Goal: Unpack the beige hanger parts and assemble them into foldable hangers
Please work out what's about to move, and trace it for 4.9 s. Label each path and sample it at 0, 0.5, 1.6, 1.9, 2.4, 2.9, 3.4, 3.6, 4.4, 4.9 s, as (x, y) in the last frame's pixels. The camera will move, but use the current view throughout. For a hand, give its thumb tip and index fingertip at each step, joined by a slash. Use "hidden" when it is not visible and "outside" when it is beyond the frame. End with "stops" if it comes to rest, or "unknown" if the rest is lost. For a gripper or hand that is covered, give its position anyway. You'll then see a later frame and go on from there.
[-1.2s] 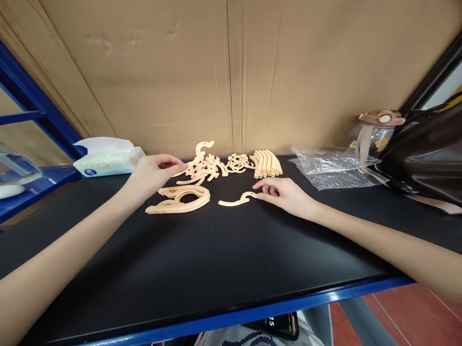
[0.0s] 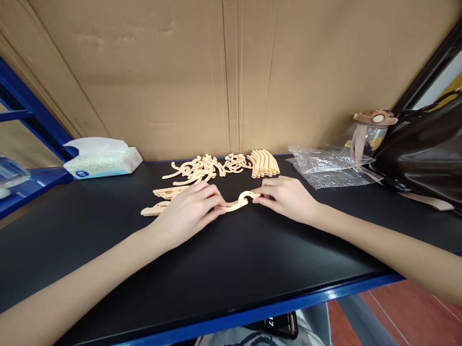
beige hanger hook: hidden hidden hidden hidden hidden (241, 164) (252, 173) (250, 219) (239, 219) (238, 219)
left hand: (226, 208)/(224, 211) (224, 205)/(224, 207) (224, 212)/(229, 203) (225, 210)/(229, 198) (229, 165)/(228, 166) (240, 160)/(238, 162) (245, 174)/(242, 179) (242, 216)/(242, 221) (226, 222)/(237, 228) (226, 220)/(242, 222)
right hand: (255, 198)/(254, 196) (255, 199)/(253, 196) (257, 197)/(250, 195) (258, 198)/(249, 193) (258, 194)/(251, 189) (260, 193)/(253, 190) (267, 181)/(262, 178) (274, 170)/(270, 169) (276, 166)/(270, 158) (276, 156)/(278, 151)

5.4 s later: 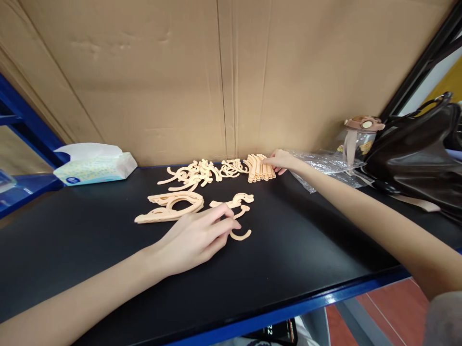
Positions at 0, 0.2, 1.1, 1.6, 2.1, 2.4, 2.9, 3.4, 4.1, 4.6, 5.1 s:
beige hanger hook: (234, 226) (234, 226) (234, 224) (234, 226) (237, 225) (239, 226) (243, 225) (266, 171) (263, 180) (259, 179) (259, 179)
curved beige hanger arm: (267, 166) (268, 166) (270, 190) (268, 194) (268, 193) (268, 193) (268, 193) (264, 193) (276, 213) (253, 227) (237, 227)
curved beige hanger arm: (271, 165) (272, 165) (271, 187) (270, 191) (261, 191) stops
left hand: (225, 228)/(237, 230) (225, 228)/(237, 231) (225, 220)/(232, 223) (226, 222)/(234, 224) (232, 239)/(239, 235) (235, 247)/(234, 239) (238, 246)/(231, 236) (227, 223)/(235, 209) (229, 227)/(239, 217) (236, 240)/(245, 224) (238, 242)/(228, 240)
right hand: (261, 164)/(269, 167) (263, 165)/(269, 167) (278, 193)/(277, 193) (271, 189)/(270, 184) (252, 222)/(241, 215) (256, 218)/(255, 221) (262, 236)/(265, 235) (270, 189)/(273, 190) (268, 197)/(270, 198) (261, 201)/(264, 202) (261, 199)/(263, 199)

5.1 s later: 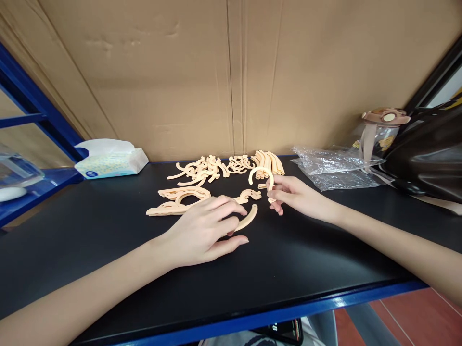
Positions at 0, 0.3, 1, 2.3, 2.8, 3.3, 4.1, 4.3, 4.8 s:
beige hanger hook: (267, 175) (268, 177) (264, 185) (259, 189) stops
left hand: (245, 238)/(235, 236) (240, 230)/(238, 224) (234, 225)/(235, 225) (238, 228)/(240, 223) (240, 228)/(239, 222) (241, 229)/(243, 221) (242, 229)/(245, 220) (242, 228)/(246, 217) (240, 226)/(246, 214)
right hand: (269, 195)/(271, 196) (263, 195)/(266, 197) (261, 203)/(259, 190) (260, 207)/(252, 190) (259, 204)/(254, 188) (258, 205)/(254, 190) (258, 205)/(252, 180) stops

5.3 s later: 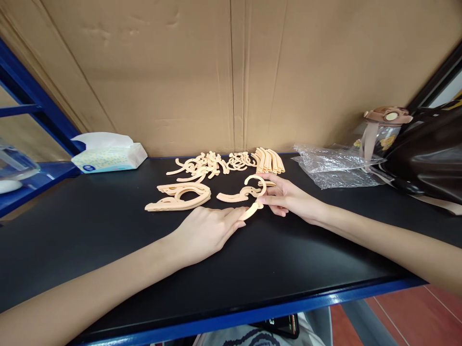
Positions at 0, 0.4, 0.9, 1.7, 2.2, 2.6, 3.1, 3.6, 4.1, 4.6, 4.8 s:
beige hanger hook: (261, 184) (261, 185) (258, 188) (236, 186) (238, 187) (238, 187) (239, 189) (240, 188) (240, 190) (239, 189) (236, 186)
curved beige hanger arm: (246, 215) (245, 218) (245, 223) (210, 232) (210, 231) (211, 231) (211, 233) (209, 234) stops
curved beige hanger arm: (271, 184) (271, 184) (271, 184) (274, 185) (263, 192) (260, 208) (258, 211) (257, 214) (255, 217) stops
left hand: (241, 222)/(244, 212) (238, 225)/(243, 221) (252, 228)/(252, 224) (238, 207)/(233, 215) (239, 208)/(239, 212) (239, 208)/(239, 213) (240, 209)/(241, 213) (241, 207)/(243, 210) (242, 213)/(241, 216) (243, 213)/(238, 216) (241, 211)/(237, 213)
right hand: (258, 200)/(253, 178) (256, 203)/(253, 179) (252, 213)/(249, 185) (276, 184)/(279, 188) (269, 190)/(262, 190) (258, 216)/(254, 210) (260, 217)/(252, 213) (260, 219)/(253, 213) (258, 219)/(255, 214) (257, 224)/(253, 214) (256, 224)/(252, 215)

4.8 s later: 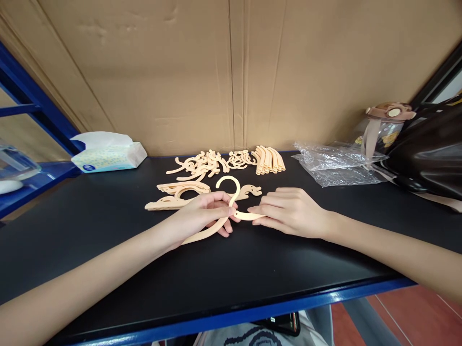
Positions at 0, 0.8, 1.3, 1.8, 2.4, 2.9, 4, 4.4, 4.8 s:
beige hanger hook: (235, 185) (238, 182) (241, 189) (240, 188) (241, 184) (240, 182) (242, 190) (247, 193) (250, 191)
curved beige hanger arm: (206, 233) (206, 232) (207, 235) (209, 235) (209, 232) (210, 230) (217, 217) (225, 216) (228, 217)
curved beige hanger arm: (253, 216) (250, 214) (251, 212) (249, 217) (248, 219) (249, 218) (252, 213) (255, 207) (255, 189)
left hand: (241, 210)/(237, 212) (241, 204)/(249, 206) (243, 209)/(249, 219) (245, 214)/(245, 224) (240, 212)/(247, 212) (238, 206)/(246, 208) (242, 210)/(230, 231) (246, 217)/(223, 227) (247, 219)/(223, 227)
right hand: (257, 223)/(252, 214) (258, 212)/(262, 214) (257, 209)/(263, 212) (258, 211)/(255, 212) (254, 223)/(258, 217) (253, 225)/(253, 218) (253, 221)/(255, 214) (255, 215)/(258, 205) (255, 210)/(251, 196)

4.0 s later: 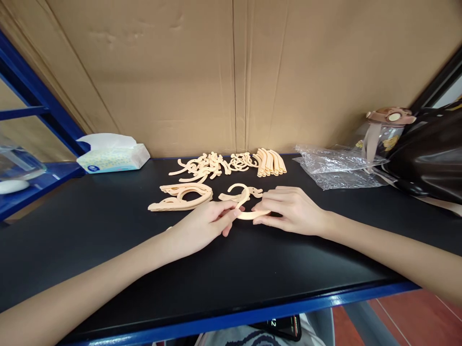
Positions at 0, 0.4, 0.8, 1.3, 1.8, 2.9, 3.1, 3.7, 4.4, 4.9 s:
beige hanger hook: (245, 192) (250, 195) (252, 193) (258, 182) (256, 193) (263, 206) (263, 207) (263, 207) hidden hidden
curved beige hanger arm: (220, 218) (228, 218) (231, 219) (242, 224) (257, 228) (261, 220) (261, 220) (261, 220) (254, 219) (257, 213)
curved beige hanger arm: (255, 214) (257, 209) (257, 192) (263, 183) (258, 180) (250, 203) (250, 203) (250, 204) (249, 205) (255, 197)
left hand: (244, 212)/(232, 232) (249, 219)/(226, 228) (250, 220)/(226, 228) (247, 231)/(235, 233) (246, 231)/(244, 230) (243, 223)/(241, 221) (243, 223)/(241, 222) (242, 223)/(242, 222) (243, 222)/(241, 222) (235, 206)/(234, 203)
right hand: (255, 222)/(258, 216) (258, 216)/(260, 207) (257, 211)/(253, 197) (263, 197)/(263, 197) (274, 198)/(268, 201) (270, 201)/(266, 211) (269, 202)/(267, 213) (268, 201)/(266, 211) (257, 222)/(262, 217) (263, 214)/(268, 217)

